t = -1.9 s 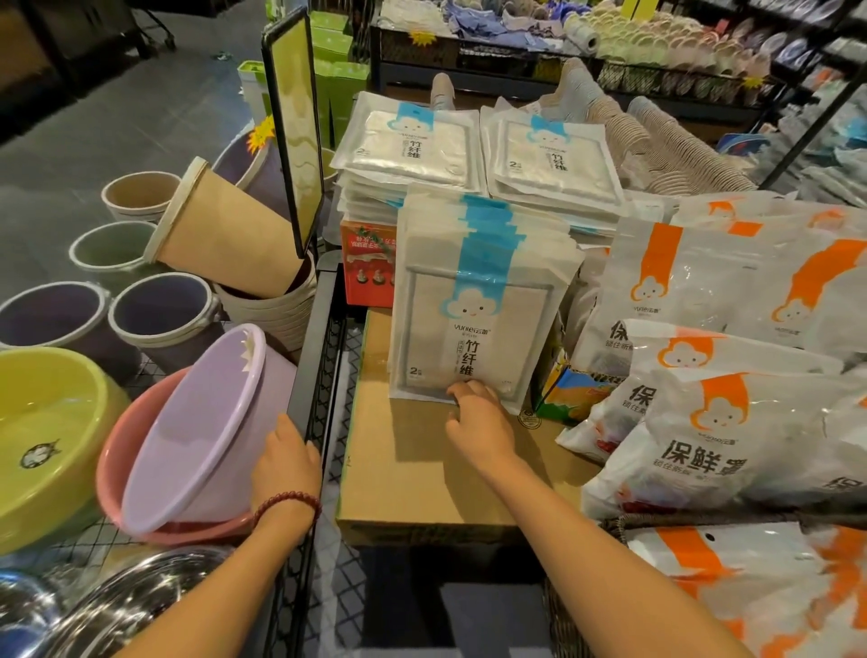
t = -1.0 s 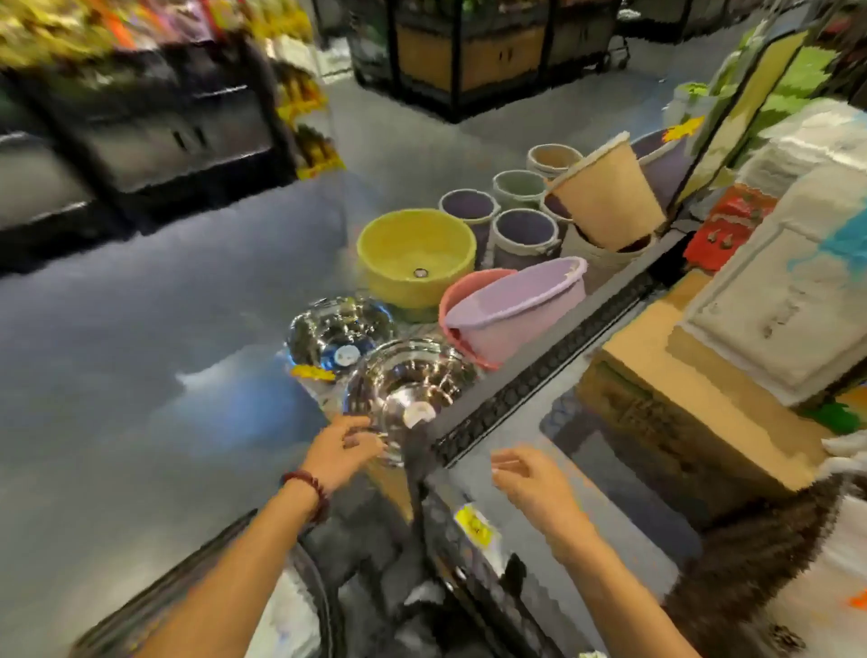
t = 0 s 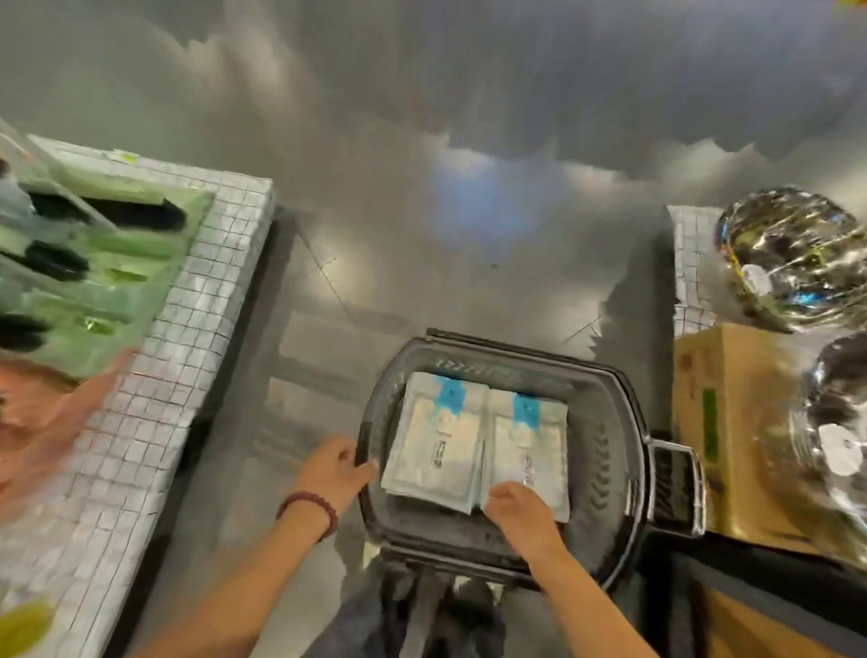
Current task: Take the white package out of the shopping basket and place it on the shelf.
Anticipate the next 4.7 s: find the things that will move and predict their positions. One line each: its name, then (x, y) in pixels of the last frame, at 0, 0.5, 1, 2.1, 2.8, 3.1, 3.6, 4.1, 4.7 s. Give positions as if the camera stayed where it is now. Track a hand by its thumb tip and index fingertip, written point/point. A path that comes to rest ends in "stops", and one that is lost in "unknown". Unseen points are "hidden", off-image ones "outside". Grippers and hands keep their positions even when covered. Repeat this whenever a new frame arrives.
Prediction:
white cloth package with blue stripe: (436, 441) (436, 441) (433, 446) (415, 441) (416, 444) hidden hidden hidden hidden
white cloth package with blue stripe: (526, 452) (526, 452) (526, 452) (522, 456) (504, 448) (446, 449) (434, 443) (434, 440) hidden
white cloth package with blue stripe: hidden hidden hidden hidden hidden (530, 441) (520, 449) (524, 446) (466, 430)
left hand: (375, 464)/(363, 453) (382, 404)/(367, 390) (380, 411)/(370, 393) (415, 442)/(413, 430) (419, 442)/(416, 433) (439, 432)/(427, 429) (435, 429)/(426, 423) (432, 428)/(425, 422) (448, 432)/(438, 420)
right hand: (486, 502)/(483, 490) (458, 470)/(467, 462) (466, 457)/(469, 458) (521, 477)/(564, 475) (522, 467)/(530, 448) (470, 459)/(477, 439) (522, 477)/(561, 474) (536, 478)/(549, 463) (467, 461)/(476, 443)

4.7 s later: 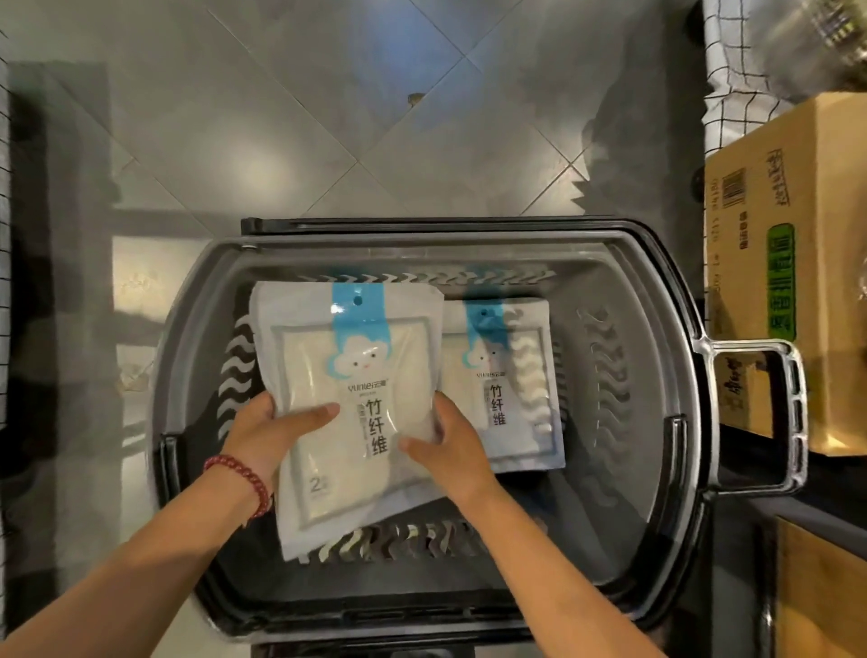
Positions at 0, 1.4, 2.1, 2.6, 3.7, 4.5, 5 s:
right hand: (394, 440)/(404, 409) outside unknown

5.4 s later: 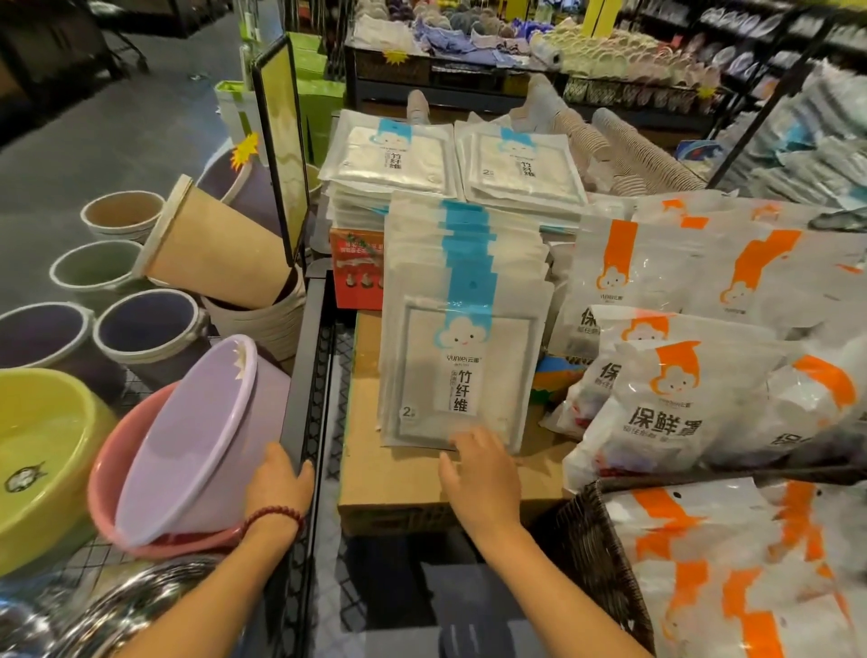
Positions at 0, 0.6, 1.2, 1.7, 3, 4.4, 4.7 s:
white cloth package with blue stripe: (463, 364) (456, 340) (507, 371) hidden hidden hidden hidden
left hand: (306, 461)/(287, 465) (303, 458)/(285, 464) outside unknown
right hand: (448, 447)/(450, 438) (450, 423)/(448, 383) (410, 649)/(405, 623) outside outside outside outside

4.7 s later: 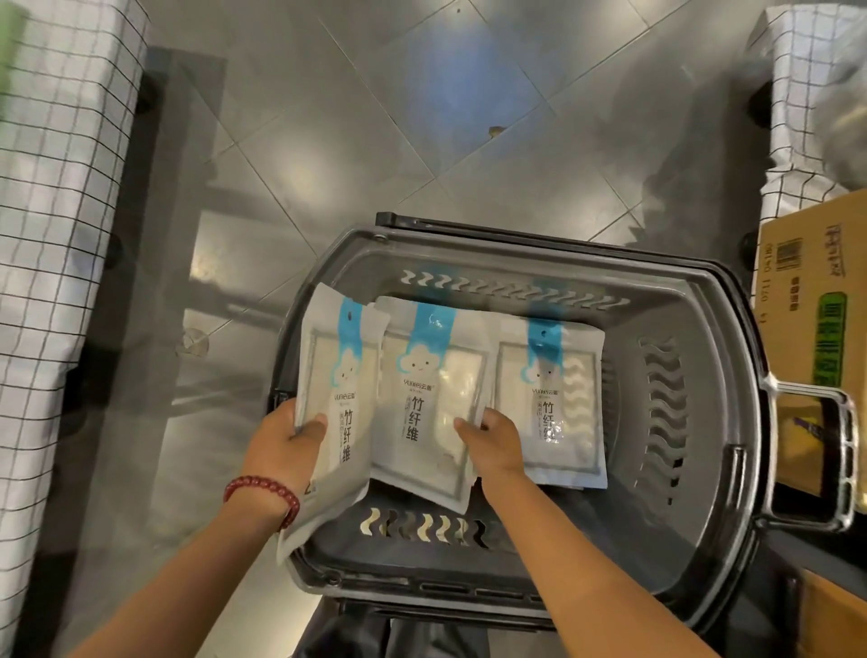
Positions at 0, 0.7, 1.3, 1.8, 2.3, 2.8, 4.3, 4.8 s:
white cloth package with blue stripe: (424, 403) (378, 408) (339, 402) (344, 416) hidden hidden hidden hidden
white cloth package with blue stripe: hidden hidden (433, 400) (471, 401) (390, 407) (401, 403) hidden hidden
left hand: (316, 409)/(322, 398) (360, 400)/(352, 389) (319, 401)/(310, 386) (347, 399)/(346, 392) (369, 390)/(359, 379) (379, 391)/(372, 379) unknown
right hand: (458, 418)/(460, 419) (436, 411)/(429, 413) (452, 416)/(466, 405) (526, 409)/(524, 389) (510, 410)/(530, 403) (540, 425)/(599, 421) unknown

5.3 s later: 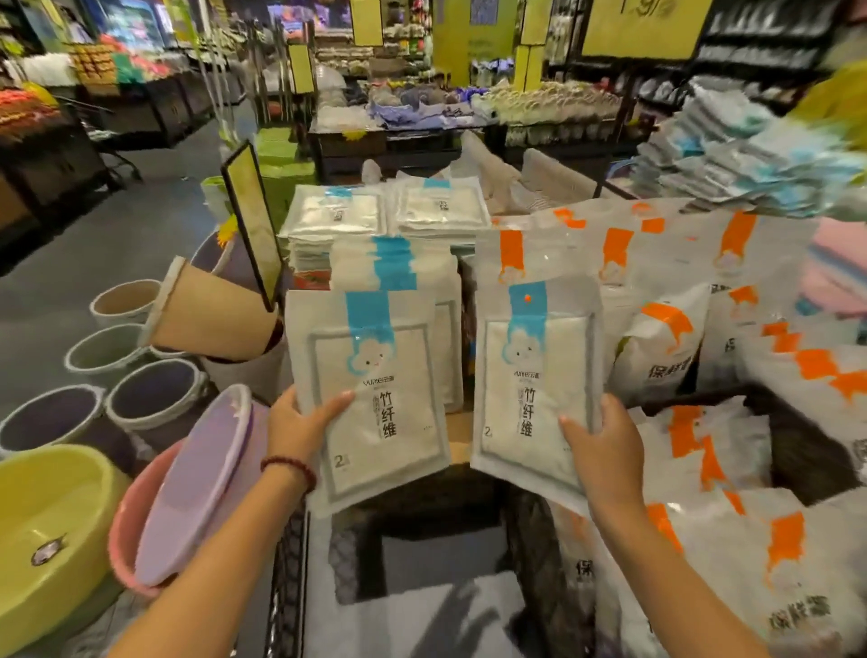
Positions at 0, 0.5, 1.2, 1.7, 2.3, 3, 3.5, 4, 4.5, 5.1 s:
white cloth package with blue stripe: (371, 396) (396, 358) (407, 354) (398, 361) hidden hidden hidden hidden hidden hidden
white cloth package with blue stripe: (535, 391) (492, 358) (489, 363) (470, 355) (401, 364) (399, 358) (411, 369) hidden hidden hidden
left hand: (351, 396)/(334, 383) (380, 367)/(361, 350) (391, 403)/(351, 370) (358, 415)/(319, 390) (290, 476)/(275, 458) (292, 474)/(277, 459) (291, 519)/(279, 503) outside unknown
right hand: (563, 411)/(573, 400) (537, 403)/(539, 403) (529, 407)/(536, 418) (507, 400)/(518, 381) (439, 388)/(460, 381) (416, 426)/(419, 399) (411, 468)/(410, 452) outside outside outside

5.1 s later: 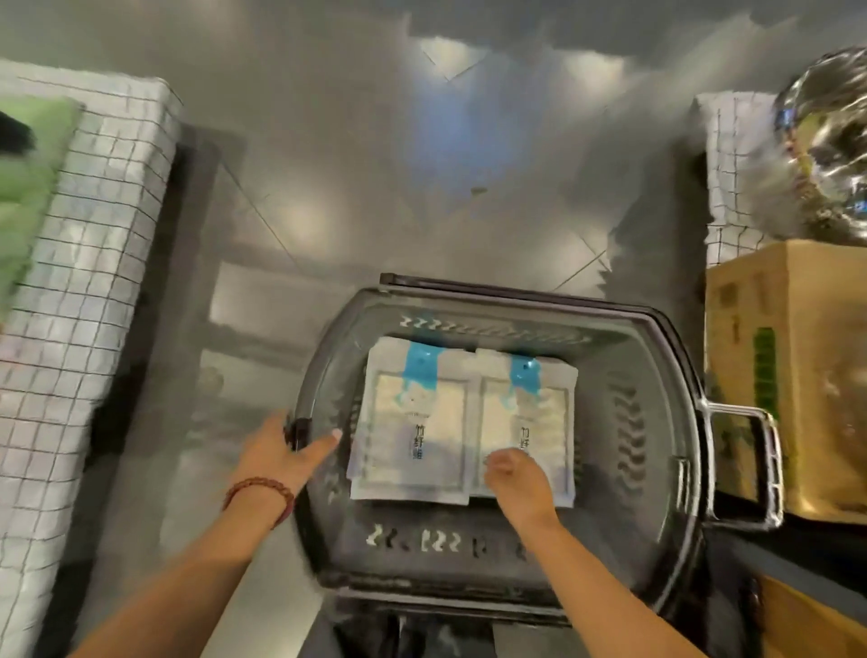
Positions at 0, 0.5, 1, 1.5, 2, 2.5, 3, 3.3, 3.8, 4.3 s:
white cloth package with blue stripe: (415, 422) (415, 422) (415, 422) (413, 425) (403, 436) (392, 430) (398, 426) hidden hidden hidden
white cloth package with blue stripe: (524, 425) (524, 425) (524, 425) (524, 425) (524, 425) (518, 430) (497, 428) (445, 447) (419, 435) (414, 435)
left hand: (338, 433)/(309, 426) (326, 406)/(310, 404) (327, 418)/(312, 408) (324, 409)/(308, 396) (397, 424)/(388, 415) (388, 427)/(384, 416) (394, 420)/(387, 410) (427, 407)/(419, 412) (419, 421)/(411, 410) (411, 419)/(407, 410)
right hand: (497, 476)/(489, 474) (440, 446)/(474, 422) (434, 452)/(447, 439) (434, 440)/(449, 430) (439, 450)/(438, 425) (518, 444)/(570, 449) (525, 450)/(536, 441) (474, 460)/(481, 441) (525, 453)/(567, 448) (541, 463)/(552, 444)

